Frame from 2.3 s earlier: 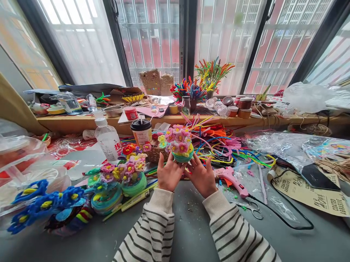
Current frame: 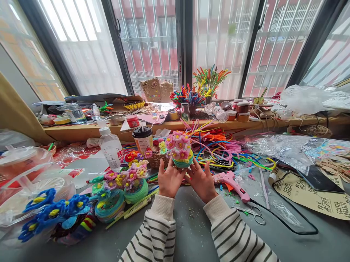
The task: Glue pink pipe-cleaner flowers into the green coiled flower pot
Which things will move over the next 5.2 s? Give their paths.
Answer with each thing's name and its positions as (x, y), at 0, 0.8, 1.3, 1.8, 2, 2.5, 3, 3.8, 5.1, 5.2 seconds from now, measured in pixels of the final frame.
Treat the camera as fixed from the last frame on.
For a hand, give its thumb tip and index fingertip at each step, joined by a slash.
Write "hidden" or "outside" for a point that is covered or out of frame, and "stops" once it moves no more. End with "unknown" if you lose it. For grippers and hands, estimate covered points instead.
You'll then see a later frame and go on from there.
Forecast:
right hand: (208, 160)/(192, 155) (207, 160)/(191, 155) (206, 161)/(191, 155) (206, 160)/(190, 155) (206, 160)/(190, 155) (206, 161)/(191, 155) (206, 161)/(191, 155) (205, 161)/(190, 156) (228, 226)/(215, 214) (229, 234)/(218, 219)

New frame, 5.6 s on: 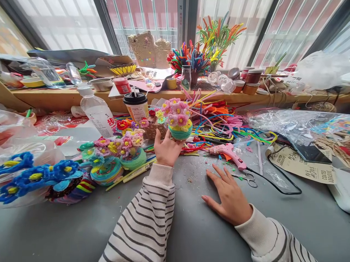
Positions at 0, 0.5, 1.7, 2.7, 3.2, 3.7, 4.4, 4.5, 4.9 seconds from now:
green coiled pot with pink pipe-cleaner flowers: (178, 120) (179, 122) (183, 124) stops
left hand: (158, 129)/(174, 124) (159, 130)/(174, 124) (162, 131)/(177, 125) (166, 132)/(179, 126) (166, 133)/(179, 127) (165, 133)/(179, 128) stops
right hand: (204, 197)/(205, 173) (206, 199)/(205, 177) (210, 140)/(203, 137) (198, 122)/(201, 121) (197, 125)/(198, 122) (198, 123)/(199, 123) (214, 128)/(214, 126) (221, 145)/(216, 141) (220, 188)/(215, 172)

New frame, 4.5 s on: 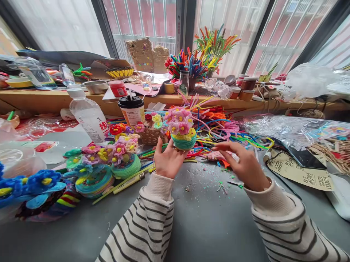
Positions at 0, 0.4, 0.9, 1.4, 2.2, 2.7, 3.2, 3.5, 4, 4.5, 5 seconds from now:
green coiled pot with pink pipe-cleaner flowers: (181, 130) (181, 129) (180, 128) (181, 129) (184, 132) (178, 133) (182, 135) (183, 135) (183, 133) (186, 132) (190, 134)
left hand: (160, 137)/(177, 132) (160, 136)/(177, 131) (160, 136)/(176, 131) (159, 136)/(176, 131) (164, 138)/(176, 131) (163, 139)/(174, 132) (166, 140)/(177, 134) (167, 140)/(178, 134) (173, 138)/(179, 134) (194, 150)/(188, 137) (194, 156)/(191, 143)
right hand: (220, 151)/(214, 147) (219, 197)/(214, 180) (213, 197)/(209, 178) (213, 203)/(204, 184) (204, 146)/(199, 135) (188, 145)/(181, 140) (188, 143)/(182, 142) (189, 143)/(183, 141) (205, 130)/(205, 125) (209, 126)/(211, 122) (206, 130)/(205, 127)

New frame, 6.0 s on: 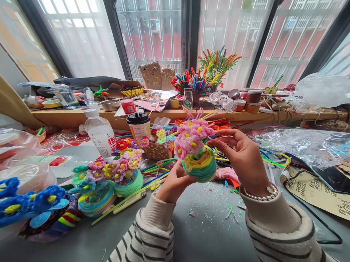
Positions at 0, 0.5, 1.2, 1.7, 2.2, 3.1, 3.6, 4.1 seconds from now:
green coiled pot with pink pipe-cleaner flowers: (196, 152) (196, 152) (183, 146) (180, 142) (177, 141) (182, 147) (186, 151) (185, 151)
left hand: (198, 178)/(196, 160) (194, 179)/(196, 159) (172, 159)/(186, 149) (169, 156)/(180, 148) (166, 155)/(179, 149) (166, 159)/(181, 154) (165, 161)/(186, 155) (166, 159)/(186, 155)
right hand: (212, 143)/(216, 134) (212, 143)/(214, 133) (240, 173)/(231, 168) (215, 217)/(218, 187) (221, 218)/(213, 193) (201, 142)/(200, 136) (201, 144)/(201, 136) (201, 146)/(201, 136)

